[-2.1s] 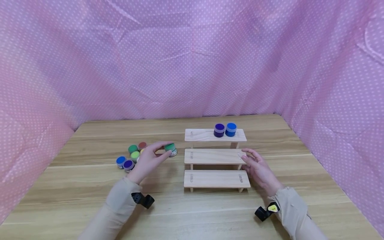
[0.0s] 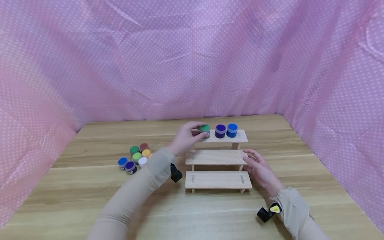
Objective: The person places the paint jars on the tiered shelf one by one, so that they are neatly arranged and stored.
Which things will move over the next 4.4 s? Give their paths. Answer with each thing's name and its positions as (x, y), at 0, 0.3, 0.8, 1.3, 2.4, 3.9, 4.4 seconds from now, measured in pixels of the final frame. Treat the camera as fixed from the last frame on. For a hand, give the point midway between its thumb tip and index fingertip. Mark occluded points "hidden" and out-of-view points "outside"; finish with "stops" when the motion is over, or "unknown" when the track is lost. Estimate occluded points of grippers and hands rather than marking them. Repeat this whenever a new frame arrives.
left hand: (206, 131) (207, 132) (208, 131) (202, 128) (167, 134) (127, 159) (128, 166)

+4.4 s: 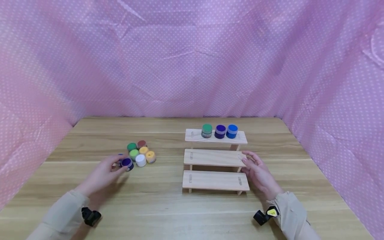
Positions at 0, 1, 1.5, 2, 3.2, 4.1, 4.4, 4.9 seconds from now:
purple paint jar: (127, 164) (131, 167) (133, 169) (133, 170) (132, 167) (140, 153) (150, 146) (167, 141)
left hand: (126, 163) (127, 167) (131, 169) (131, 171) (131, 167) (138, 152) (148, 144) (165, 140)

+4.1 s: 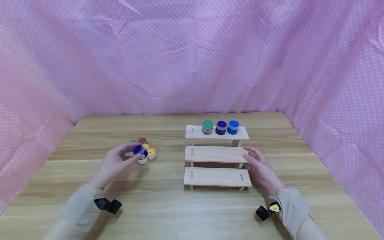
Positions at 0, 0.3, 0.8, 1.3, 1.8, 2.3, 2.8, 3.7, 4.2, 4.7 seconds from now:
purple paint jar: (140, 152) (150, 144) (167, 139) (181, 136) (189, 133) (191, 130) (193, 129) stops
left hand: (138, 150) (148, 143) (165, 138) (180, 135) (189, 132) (191, 130) (193, 128) (194, 127) (191, 125) (174, 126)

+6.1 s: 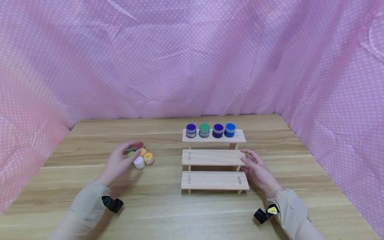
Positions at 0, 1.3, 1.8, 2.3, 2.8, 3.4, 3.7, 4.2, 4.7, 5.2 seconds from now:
white paint jar: (139, 163) (139, 163) (139, 163) (139, 163) (139, 163) (140, 165) (140, 165) (144, 169) stops
left hand: (138, 148) (133, 159) (136, 164) (136, 165) (137, 166) (137, 167) (140, 165) (142, 169) stops

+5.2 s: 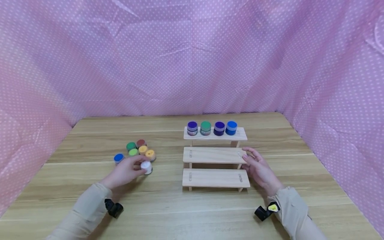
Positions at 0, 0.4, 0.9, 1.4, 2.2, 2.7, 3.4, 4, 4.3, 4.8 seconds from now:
white paint jar: (146, 167) (146, 161) (150, 151) (157, 149) (185, 150) (202, 145) (225, 151) (230, 153) stops
left hand: (146, 168) (144, 160) (147, 149) (154, 149) (185, 150) (203, 145) (226, 150) (232, 152) (233, 153) (236, 151)

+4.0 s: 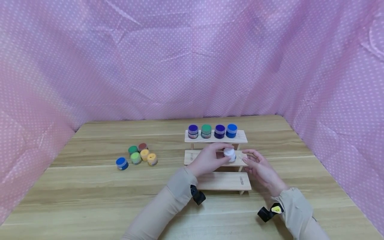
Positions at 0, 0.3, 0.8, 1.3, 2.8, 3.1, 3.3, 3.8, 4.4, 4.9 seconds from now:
left hand: (232, 154) (234, 154) (236, 153) (237, 153) (186, 146) (177, 149) (171, 151) (163, 153) (156, 155) (152, 155)

